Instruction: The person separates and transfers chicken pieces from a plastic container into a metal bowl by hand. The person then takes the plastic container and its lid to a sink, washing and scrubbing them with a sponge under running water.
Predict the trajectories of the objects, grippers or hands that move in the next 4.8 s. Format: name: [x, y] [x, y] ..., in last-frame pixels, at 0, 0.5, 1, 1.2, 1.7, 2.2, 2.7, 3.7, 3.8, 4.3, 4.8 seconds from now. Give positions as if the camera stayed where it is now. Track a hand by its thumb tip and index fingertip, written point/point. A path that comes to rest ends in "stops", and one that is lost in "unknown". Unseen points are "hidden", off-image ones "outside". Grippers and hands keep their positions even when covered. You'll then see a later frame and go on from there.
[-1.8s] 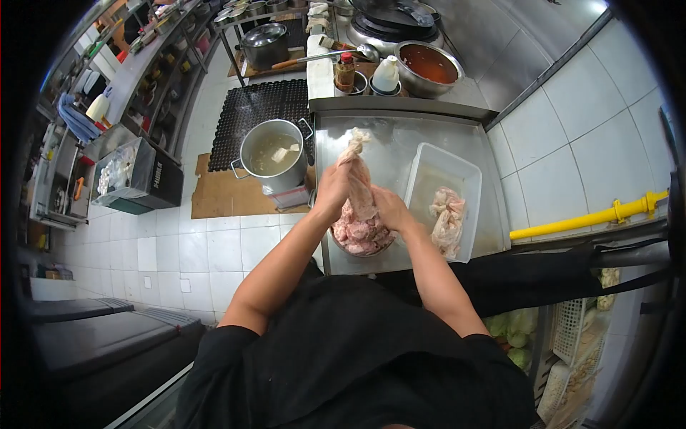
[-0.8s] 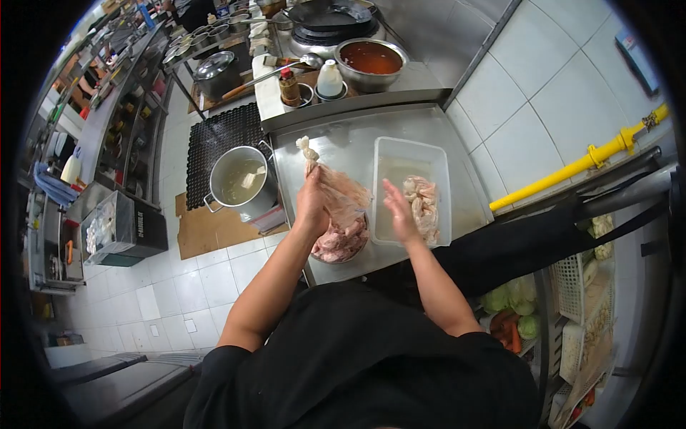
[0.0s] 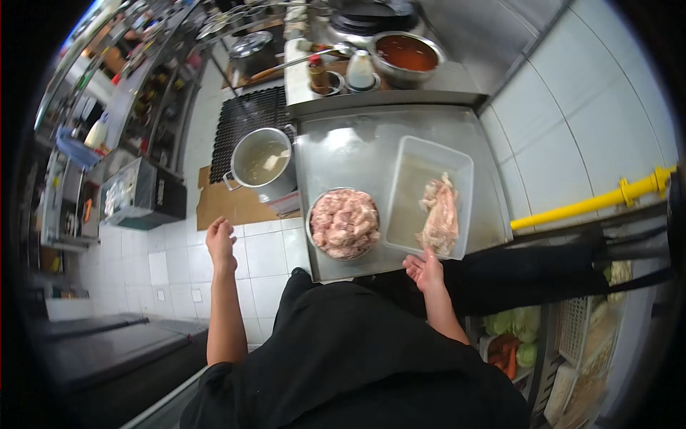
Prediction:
translucent rectangular plastic container: [430, 198] [460, 158] [207, 141] [156, 164] [104, 178] [101, 194] [79, 185] [73, 197] [76, 194] [78, 179] [62, 170]
knotted plastic chicken bag: [443, 212] [473, 173] [223, 136] [174, 152] [122, 181] [126, 186] [126, 186] hidden hidden hidden hidden
left hand: [228, 220]/[227, 216] [192, 289]/[192, 288] [155, 307]/[156, 307] [150, 313]/[151, 313] [182, 334]/[185, 336] [139, 317]/[142, 318] [106, 291]/[108, 292] [87, 278]/[88, 279] [80, 268]/[82, 270] [70, 241]/[72, 242] [58, 217]/[58, 218]
right hand: [425, 246]/[417, 254] [457, 206]/[456, 200] [210, 169]/[214, 169] [155, 175]/[160, 176] [102, 180]/[106, 175] [95, 187]/[94, 182] [76, 187]/[74, 183] [73, 196]/[75, 197] [74, 195]/[77, 195] [76, 180]/[79, 181] [63, 168]/[65, 169]

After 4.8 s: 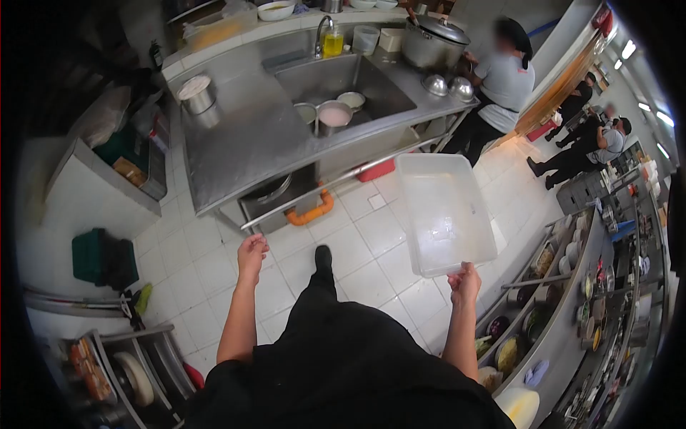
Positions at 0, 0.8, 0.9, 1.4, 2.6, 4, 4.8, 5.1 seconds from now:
translucent rectangular plastic container: [444, 213] [455, 107] [455, 100] [416, 72] [342, 63] [337, 86] [358, 63] [354, 70]
blue-green sponge: hidden hidden hidden hidden [361, 21] [366, 17] [348, 59] [342, 74]
left hand: [262, 240]/[262, 236] [358, 75]/[356, 68] [359, 71]/[357, 62] [343, 57]/[343, 46] [325, 57]/[333, 61] [320, 90]/[318, 93] [342, 60]/[320, 59] [340, 74]/[317, 74]
right hand: [466, 263]/[460, 265] [472, 147]/[471, 152] [468, 137]/[467, 142] [434, 98]/[435, 104] [320, 55]/[319, 58] [375, 19]/[371, 19] [332, 63]/[336, 57] [334, 74]/[338, 70]

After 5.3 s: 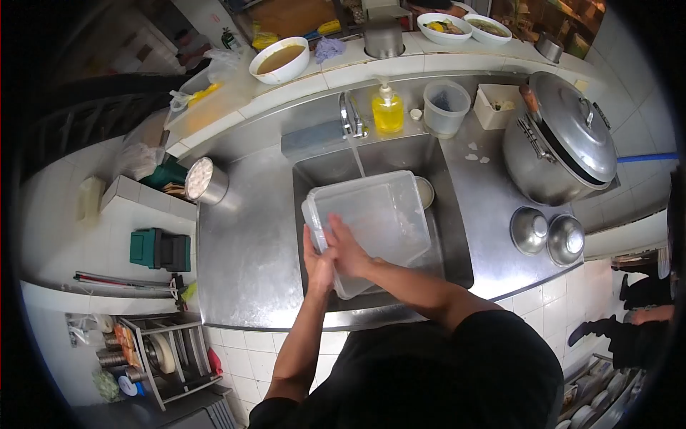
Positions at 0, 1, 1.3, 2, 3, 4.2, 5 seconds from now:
translucent rectangular plastic container: [368, 230] [357, 225] [351, 212] [377, 222] [372, 235] [376, 230] [376, 244]
blue-green sponge: [329, 227] [404, 253] [371, 262] [366, 278] [361, 277] [399, 275] [359, 269]
left hand: [333, 254]/[309, 228] [317, 221]/[299, 212] [347, 244]/[343, 239] [347, 236]/[327, 233] [334, 250]/[318, 241] [344, 236]/[339, 235] [337, 243]/[312, 235]
right hand: [334, 235]/[342, 210] [402, 265]/[396, 250] [371, 273]/[373, 258] [379, 290]/[375, 276] [374, 293]/[368, 273] [399, 293]/[393, 279] [361, 281]/[360, 269]

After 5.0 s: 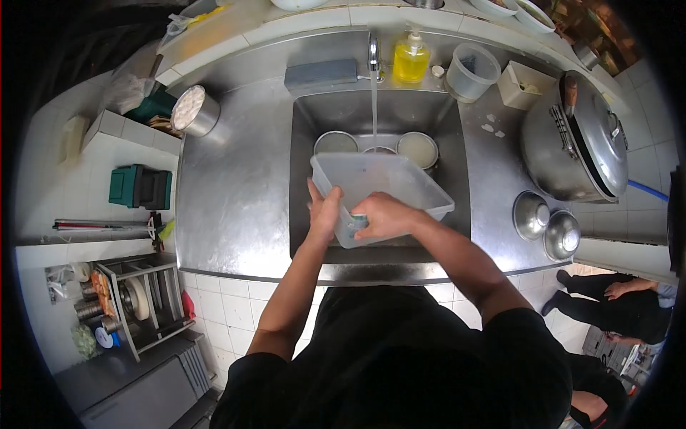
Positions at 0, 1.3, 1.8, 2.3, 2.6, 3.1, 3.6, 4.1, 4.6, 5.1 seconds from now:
translucent rectangular plastic container: [379, 196] [354, 176] [353, 172] [349, 167] [364, 164] [373, 172] [363, 188] [360, 189] [379, 165] [358, 163]
blue-green sponge: [359, 221] [331, 179] [359, 181] [355, 133] [369, 142] [411, 132] [400, 149] [382, 155] [427, 118] [361, 130]
left hand: [337, 189]/[309, 176] [286, 182]/[309, 188] [290, 172]/[308, 185] [297, 157]/[316, 170] [330, 159]/[332, 176] [336, 180]/[337, 193] [381, 161]/[381, 158] [338, 155]/[334, 182] [345, 171]/[338, 171] [329, 174]/[321, 187]
right hand: [361, 235]/[361, 221] [336, 183]/[337, 164] [364, 184]/[372, 170] [351, 145]/[350, 132] [369, 146]/[370, 143] [407, 134]/[413, 131] [398, 151]/[407, 143] [372, 163]/[381, 156] [428, 126]/[421, 117] [358, 150]/[358, 125]

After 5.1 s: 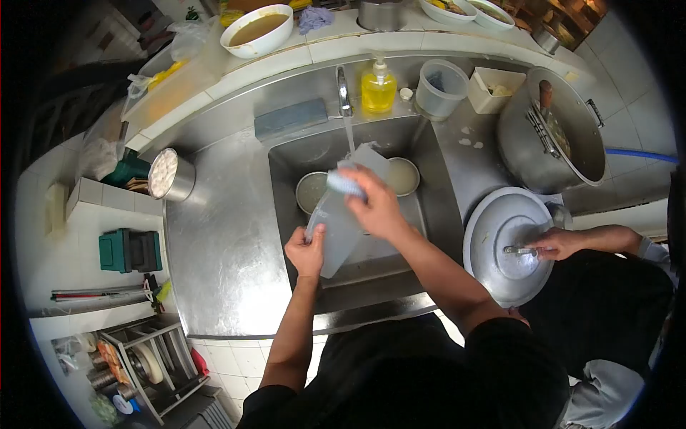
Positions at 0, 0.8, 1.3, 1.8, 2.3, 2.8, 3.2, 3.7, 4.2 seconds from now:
translucent rectangular plastic container: [346, 210] [338, 228] [352, 227] [368, 222] [365, 204] [346, 198] [342, 211] [333, 210] [342, 207]
blue-green sponge: [345, 182] [348, 194] [332, 188] [391, 204] [366, 183] [322, 180] [310, 181] [325, 168] [318, 201]
left hand: [320, 227]/[313, 242] [300, 249]/[310, 268] [301, 220]/[329, 238] [353, 158]/[350, 176] [322, 185]/[322, 212] [311, 198]/[317, 204] [288, 217]/[294, 218] [288, 215]/[294, 220] [290, 213]/[297, 212]
right hand: [346, 203]/[340, 177] [346, 201]/[349, 191] [334, 194]/[334, 185] [386, 217]/[382, 204] [368, 187]/[369, 173] [336, 182]/[334, 167] [319, 191]/[314, 180] [329, 187]/[324, 178] [331, 200]/[323, 193]

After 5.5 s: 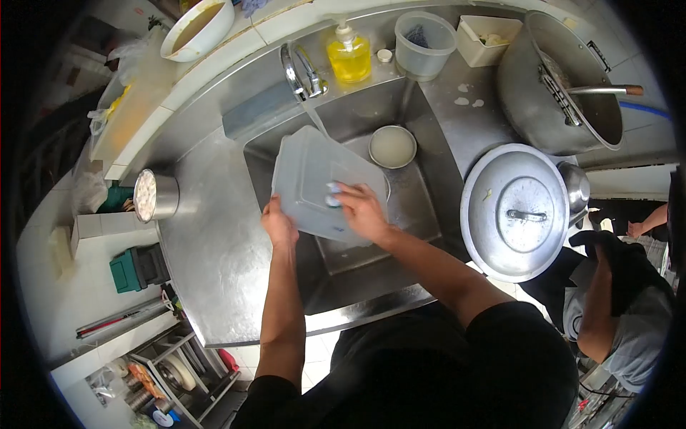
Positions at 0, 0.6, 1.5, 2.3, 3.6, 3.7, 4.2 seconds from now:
translucent rectangular plastic container: [327, 186] [328, 184] [331, 185] [332, 181] [344, 220] [345, 220] [356, 225]
blue-green sponge: [333, 194] [341, 200] [316, 150] [356, 201] [324, 213] [322, 228] [333, 195]
left hand: [274, 193]/[281, 197] [275, 186]/[283, 190] [281, 183]/[288, 192] [275, 190]/[284, 193] [287, 209]/[293, 211] [281, 199]/[290, 205] [282, 225]/[300, 227]
right hand: [341, 204]/[329, 195] [345, 206]/[331, 198] [329, 160]/[319, 152] [363, 206]/[357, 197] [333, 228]/[322, 211] [330, 242]/[318, 226] [340, 201]/[341, 197]

